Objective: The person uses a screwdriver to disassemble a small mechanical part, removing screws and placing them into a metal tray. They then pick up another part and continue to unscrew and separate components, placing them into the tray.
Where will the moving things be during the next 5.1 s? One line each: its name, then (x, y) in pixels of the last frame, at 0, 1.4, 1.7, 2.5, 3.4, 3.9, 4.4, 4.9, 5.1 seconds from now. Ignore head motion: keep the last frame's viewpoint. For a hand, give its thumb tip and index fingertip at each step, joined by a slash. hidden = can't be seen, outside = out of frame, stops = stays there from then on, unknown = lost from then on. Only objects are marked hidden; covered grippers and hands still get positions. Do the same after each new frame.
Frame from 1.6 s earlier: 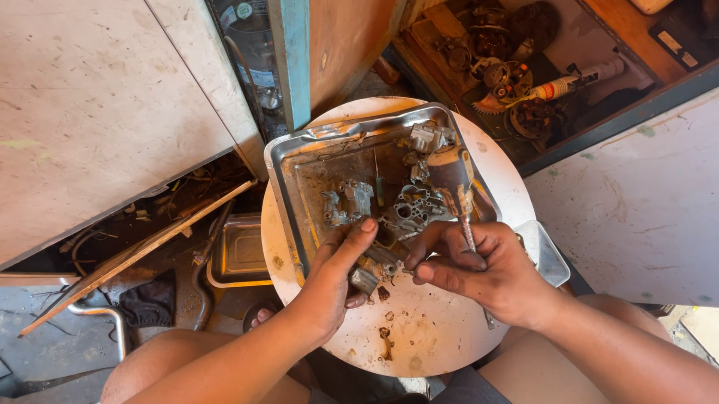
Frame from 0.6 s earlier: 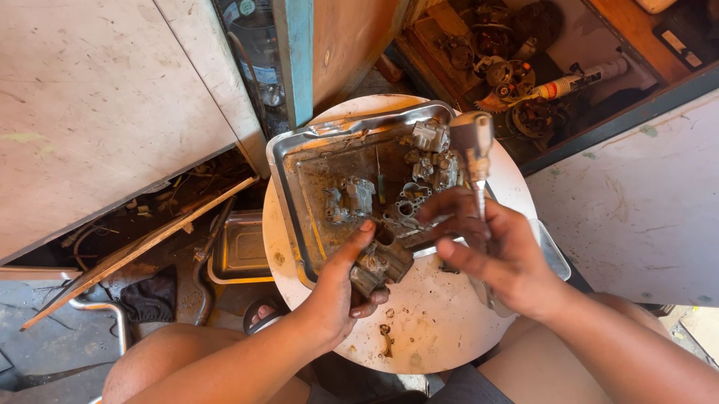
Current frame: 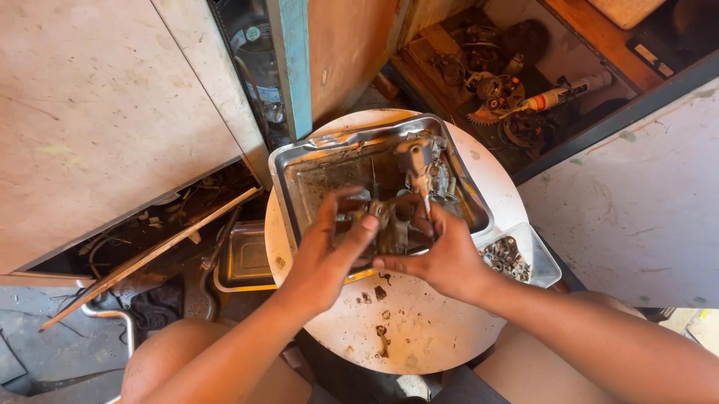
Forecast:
black and yellow handled screwdriver: (426, 202) (532, 209) (509, 210) (507, 212) (510, 214) (511, 215) (523, 225) (499, 210) (495, 209)
small grimy metal carburetor body: (384, 230) (402, 302) (414, 319) (413, 318) (412, 311) (408, 299) (399, 304) (392, 310) (394, 311)
left hand: (379, 221)/(365, 193) (399, 282)/(418, 298) (410, 293)/(431, 309) (409, 295)/(426, 311) (408, 289)/(424, 306) (404, 285)/(419, 295) (425, 324)/(406, 296) (414, 348)/(398, 290) (411, 344)/(398, 295)
right hand: (375, 266)/(424, 244) (579, 178)/(543, 175) (546, 195)/(520, 189) (531, 192)/(515, 191) (532, 197)/(516, 186) (595, 191)/(529, 162) (549, 207)/(632, 134) (560, 194)/(565, 113) (552, 194)/(572, 155)

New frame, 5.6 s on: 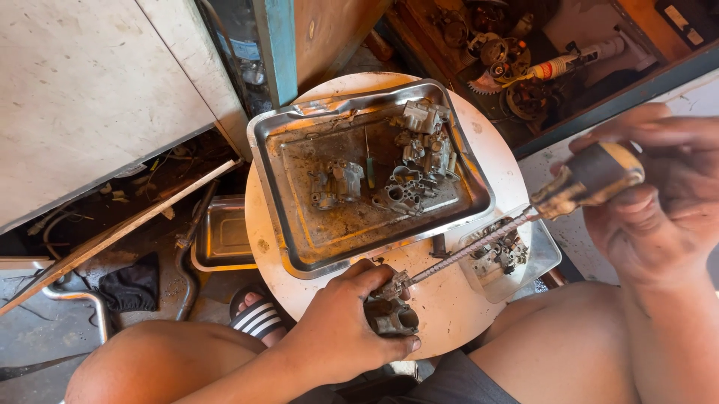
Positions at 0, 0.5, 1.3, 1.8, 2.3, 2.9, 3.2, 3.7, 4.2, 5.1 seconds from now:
black and yellow handled screwdriver: (528, 214) (522, 203) (524, 205) (523, 201) (485, 155) (487, 86) (495, 95) (497, 122) (470, 148) (459, 143)
small grimy metal carburetor body: (392, 307) (393, 307) (391, 303) (390, 302) (375, 256) (383, 179) (388, 176) (393, 191) (389, 208) (381, 195)
left hand: (416, 347)/(396, 288) (418, 346)/(397, 287) (416, 341)/(389, 273) (415, 338)/(390, 269) (400, 293)/(376, 236) (408, 203)/(381, 152) (412, 202)/(387, 151) (413, 223)/(401, 181) (405, 240)/(389, 205) (397, 193)/(391, 188)
right hand: (634, 200)/(644, 139) (624, 187)/(637, 143) (627, 184)/(653, 150) (631, 188)/(625, 131) (563, 135)/(567, 84) (543, 70)/(563, 47) (549, 76)/(573, 51) (549, 96)/(550, 59) (512, 132)/(523, 79) (501, 127)/(497, 102)

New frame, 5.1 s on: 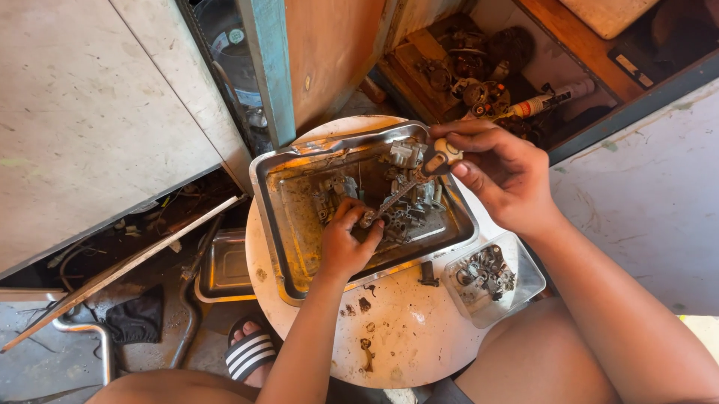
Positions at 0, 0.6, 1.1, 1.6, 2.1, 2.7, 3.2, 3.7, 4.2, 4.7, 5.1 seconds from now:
black and yellow handled screwdriver: (418, 178) (406, 181) (413, 182) (405, 183) (411, 189) (406, 186) (403, 190) (407, 188) (414, 192) (408, 185) (409, 186)
right hand: (450, 165)/(446, 145) (444, 166)/(434, 145) (443, 168)/(460, 147) (446, 168)/(432, 151) (434, 181)/(441, 162) (444, 182)/(427, 151) (444, 178)/(424, 161) (446, 175)/(435, 163) (436, 198)/(454, 171) (438, 183)/(436, 154) (434, 182)/(438, 153)

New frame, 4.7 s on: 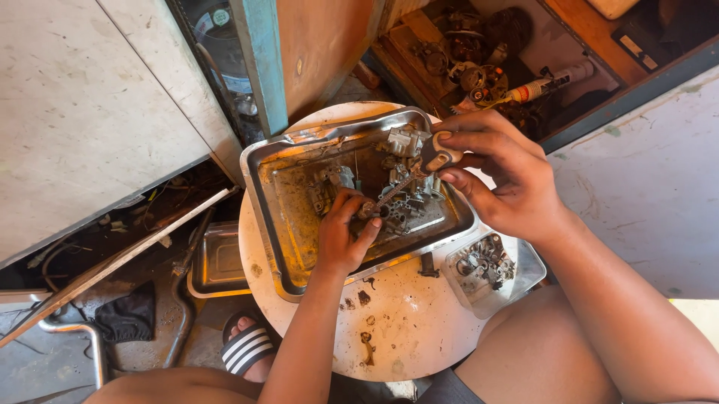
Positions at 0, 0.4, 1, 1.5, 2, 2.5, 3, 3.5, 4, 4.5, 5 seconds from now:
right hand: (447, 173)/(445, 142) (443, 171)/(447, 141) (445, 174)/(449, 139) (443, 171)/(455, 142) (451, 168)/(461, 168) (446, 180)/(448, 155) (450, 171)/(435, 141) (440, 183)/(463, 163) (451, 172)/(463, 159) (455, 168)/(469, 173) (452, 167)/(455, 167)

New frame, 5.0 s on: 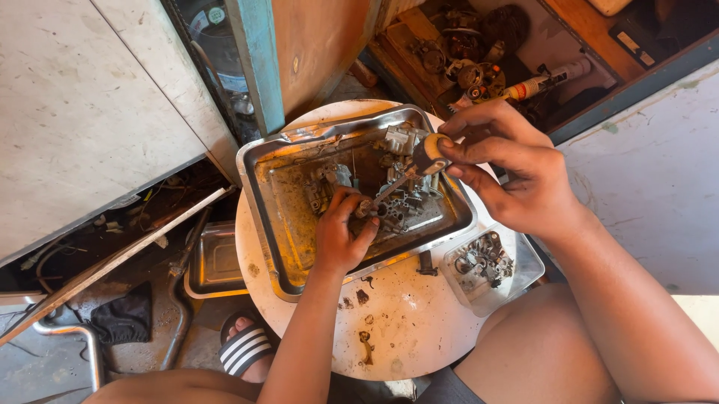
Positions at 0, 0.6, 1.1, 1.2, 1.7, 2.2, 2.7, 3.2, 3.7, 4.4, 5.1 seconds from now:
right hand: (450, 164)/(452, 164) (439, 181)/(440, 149) (435, 178)/(438, 144) (443, 177)/(452, 163) (444, 166)/(437, 139) (437, 180)/(448, 153) (443, 169)/(432, 153) (443, 178)/(448, 150) (444, 172)/(440, 153) (446, 167)/(452, 158) (447, 177)/(435, 151)

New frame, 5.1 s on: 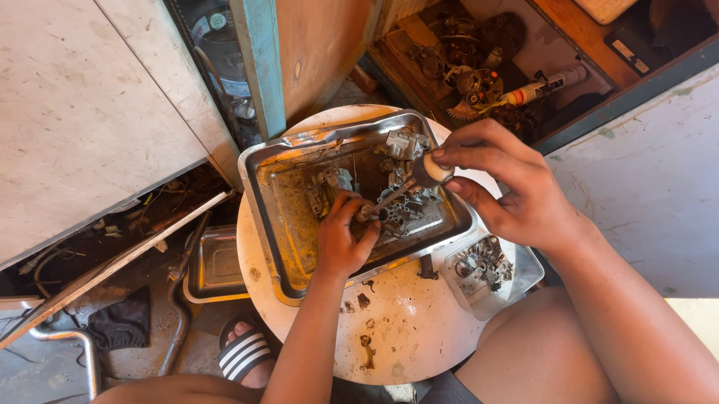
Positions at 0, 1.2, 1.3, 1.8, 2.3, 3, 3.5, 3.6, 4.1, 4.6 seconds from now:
black and yellow handled screwdriver: (410, 181) (415, 184) (411, 188) (416, 182) (411, 188) (410, 184) (414, 189) (418, 185) (504, 165) (437, 179)
small grimy metal carburetor body: (362, 219) (361, 217) (360, 217) (363, 220) (363, 219) (363, 218) (362, 217) (364, 218) (342, 243) (323, 245)
left hand: (378, 225)/(371, 206) (374, 219)/(373, 208) (374, 219)/(372, 209) (377, 224)/(373, 208) (374, 221)/(369, 209) (369, 216)/(372, 213) (368, 216)/(371, 214) (371, 212)/(373, 213) (361, 220)/(344, 210) (331, 223)/(310, 213)
right hand: (451, 180)/(440, 156) (439, 191)/(468, 172) (432, 200)/(468, 176) (449, 181)/(449, 148) (438, 189)/(435, 158) (428, 180)/(430, 154) (429, 184)/(433, 158) (435, 175)/(438, 146) (509, 126)/(501, 104) (422, 204)/(426, 158)

